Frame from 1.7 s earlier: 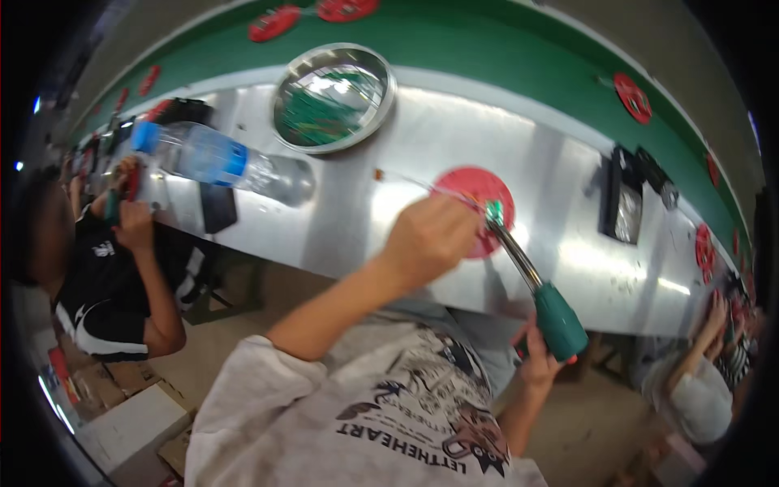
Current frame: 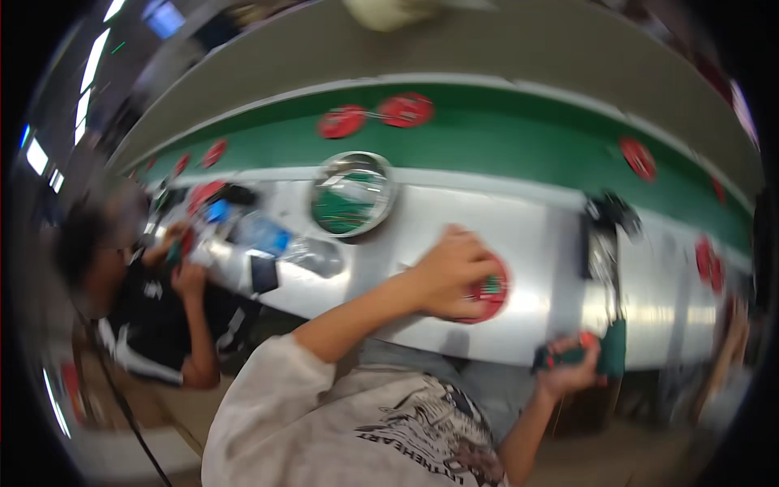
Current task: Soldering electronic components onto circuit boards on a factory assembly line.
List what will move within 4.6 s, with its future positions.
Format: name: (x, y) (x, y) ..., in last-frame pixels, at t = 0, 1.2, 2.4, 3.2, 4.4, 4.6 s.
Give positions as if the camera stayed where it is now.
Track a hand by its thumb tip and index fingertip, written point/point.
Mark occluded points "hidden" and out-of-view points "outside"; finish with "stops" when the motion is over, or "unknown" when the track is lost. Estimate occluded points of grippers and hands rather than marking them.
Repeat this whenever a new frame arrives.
red disc with circuit board: (475, 286) (611, 163) stops
red disc with circuit board: (342, 122) (359, 117) (509, 220) (438, 298) (440, 287) (440, 287)
red disc with circuit board: (405, 111) (388, 111) (532, 232) (521, 226) stops
left hand: (482, 304)/(494, 274) (380, 114)/(371, 110) (498, 176)/(491, 166) (426, 303)/(436, 273) (367, 207)/(368, 199) (359, 204)/(359, 200)

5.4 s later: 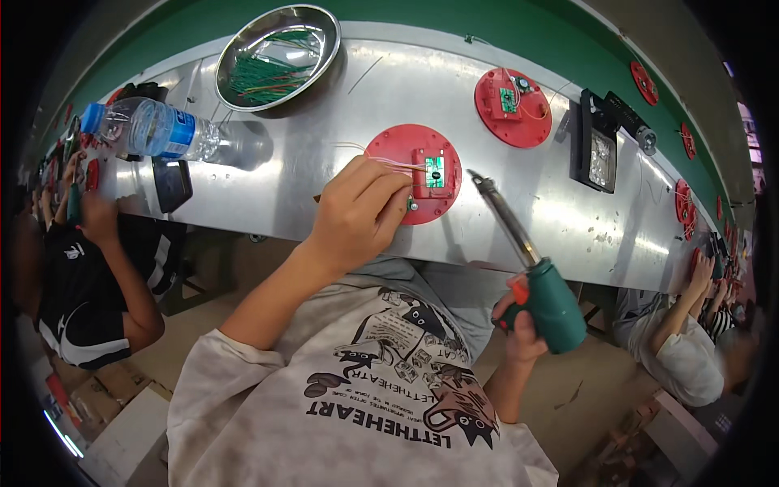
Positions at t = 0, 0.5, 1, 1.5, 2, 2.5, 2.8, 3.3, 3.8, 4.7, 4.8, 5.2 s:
green soldering gun: (553, 304) (526, 290) (540, 287) (559, 290) (564, 294) (549, 295) (537, 294) (527, 290) (562, 292) (607, 270) stops
red disc with circuit board: (414, 173) (414, 173) (414, 173) (414, 173) (414, 173) (414, 173) (414, 173) (414, 173) (414, 173) (410, 180) (408, 179) (704, 160)
short green wire: (411, 179) (420, 181) (419, 179) (419, 177) (420, 178) (422, 178) (423, 179) (427, 180) (427, 179) hidden hidden hidden
left hand: (404, 188)/(409, 179) (403, 192)/(405, 184) (405, 192)/(406, 183) (403, 193)/(405, 183) (392, 191)/(393, 156) (408, 194)/(422, 169) (411, 194)/(417, 185) (412, 195)/(417, 184) (412, 197)/(417, 186) (419, 196)/(427, 155) (429, 201)/(449, 157) (514, 108)/(505, 72)
right hand: (524, 311)/(528, 270) (489, 300)/(498, 273) (509, 300)/(507, 272) (532, 300)/(530, 270) (538, 301)/(535, 270) (519, 305)/(520, 269) (504, 305)/(513, 269) (491, 299)/(506, 266) (533, 299)/(535, 266) (593, 267)/(582, 245) (597, 269)/(584, 247) (600, 265)/(584, 245)

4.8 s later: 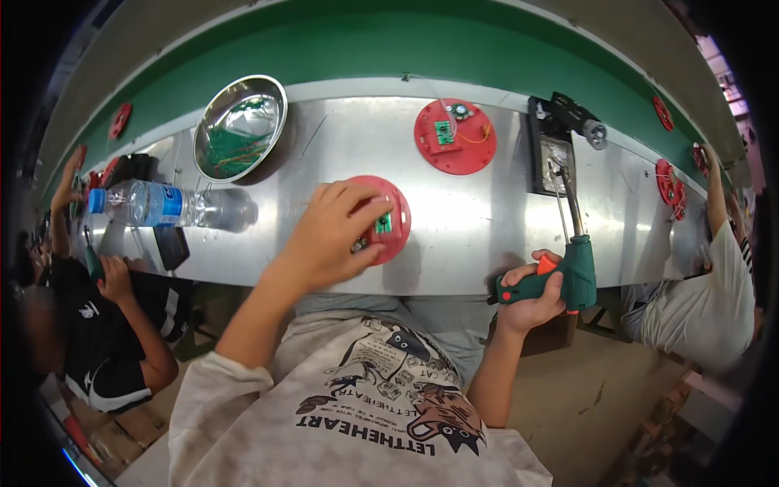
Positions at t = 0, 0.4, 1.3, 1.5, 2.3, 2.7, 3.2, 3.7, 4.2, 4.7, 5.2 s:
green soldering gun: (577, 274) (579, 270) (580, 266) (579, 267) (581, 265) (578, 269) (541, 276) (470, 286) (471, 283) (485, 281) (482, 285)
red disc with circuit board: (369, 219) (672, 134) stops
red disc with circuit board: (454, 135) (458, 136) (362, 184) (360, 187) (345, 207) stops
short green wire: hidden hidden hidden hidden hidden (261, 113) (300, 154) (348, 205) stops
left hand: (379, 239)/(385, 197) (452, 133)/(438, 100) (354, 182)/(345, 158) (348, 181)/(346, 158) (263, 132)/(262, 131) (258, 115)/(257, 109) (290, 176)/(286, 165) (341, 218)/(338, 212) (341, 222)/(335, 217) unknown
right hand: (563, 272)/(548, 252) (569, 266)/(550, 250) (570, 262)/(548, 247) (570, 263)/(548, 248) (571, 262)/(550, 245) (563, 265)/(546, 247) (512, 287)/(513, 252) (437, 305)/(443, 274) (440, 306)/(441, 275) (455, 301)/(458, 269) (451, 304)/(454, 268)

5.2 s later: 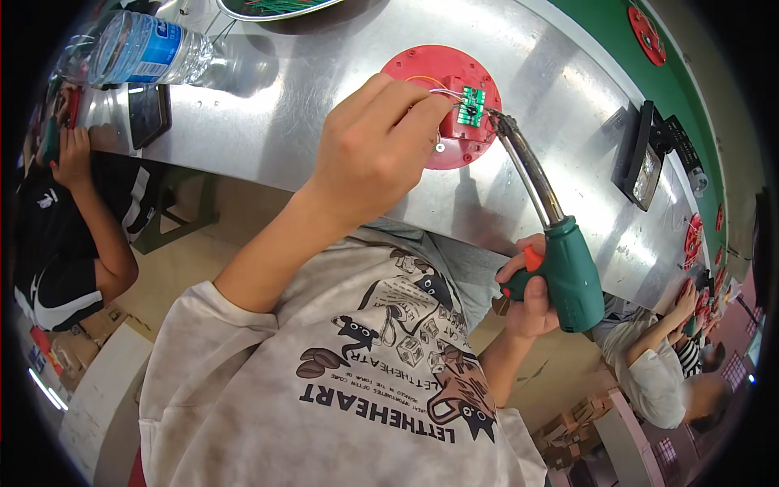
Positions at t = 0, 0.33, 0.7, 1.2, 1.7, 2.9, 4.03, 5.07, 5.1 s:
green soldering gun: (571, 273) (558, 268) (557, 265) (594, 267) (605, 259) (622, 266) (615, 255) (626, 276) (626, 274)
red disc with circuit board: hidden hidden hidden hidden hidden outside (501, 8) (488, 96) (488, 96)
left hand: (428, 118)/(446, 102) (429, 118)/(449, 103) (430, 119)/(450, 104) (432, 119)/(450, 107) (432, 121)/(443, 112) outside outside outside outside
right hand: (536, 282)/(539, 236) (518, 279)/(530, 229) (516, 277)/(525, 234) (566, 272)/(563, 232) (590, 268)/(573, 231) (615, 261)/(603, 241) (607, 250)/(599, 234) (620, 270)/(605, 244) (620, 270)/(605, 243)

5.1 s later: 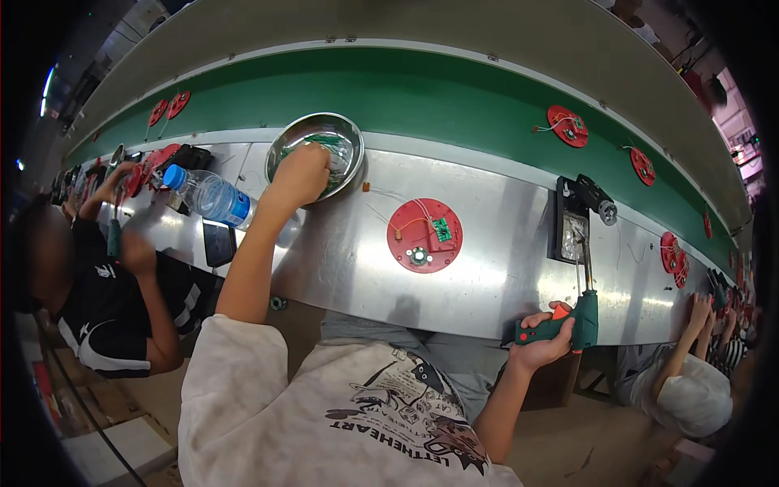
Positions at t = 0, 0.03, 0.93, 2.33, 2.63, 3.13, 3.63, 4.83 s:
green soldering gun: (584, 320) (583, 320) (528, 311) (536, 308) (541, 314) (603, 341) (575, 337) (530, 307)
left hand: (321, 169)/(321, 168) (322, 168)/(322, 168) (423, 244)/(422, 239) (418, 244)/(417, 242) (421, 242)/(419, 242) (416, 242)/(414, 242) (421, 241)/(420, 241) (422, 244)/(423, 241)
right hand: (576, 319)/(556, 305) (575, 319)/(556, 305) (505, 326)/(511, 296) (511, 321)/(512, 297) (514, 325)/(519, 298) (588, 337)/(593, 330) (545, 335)/(553, 316) (501, 324)/(503, 302)

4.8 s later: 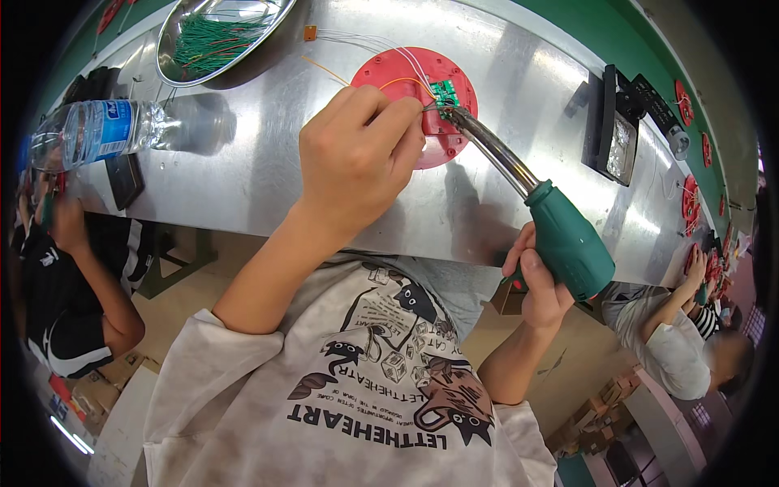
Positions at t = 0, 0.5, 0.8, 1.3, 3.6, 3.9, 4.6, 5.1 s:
green soldering gun: (567, 240) (598, 223) (587, 230) (583, 222) hidden (618, 234) stops
red disc with circuit board: outside outside outside outside outside outside outside (418, 85)
short green wire: (428, 108) (403, 110) (395, 107) (400, 104) hidden hidden hidden hidden
left hand: (407, 121)/(409, 117) (393, 122)/(399, 111) (386, 117)/(386, 107) (392, 107)/(390, 108) (509, 3)/(494, 13) outside outside (417, 72)/(430, 49)
right hand: (525, 257)/(527, 221) (567, 228)/(576, 189) (560, 234)/(568, 205) (556, 230)/(565, 200) (608, 229)/(597, 211) (603, 225)/(587, 205) (606, 229)/(596, 212) (607, 228)/(597, 211)

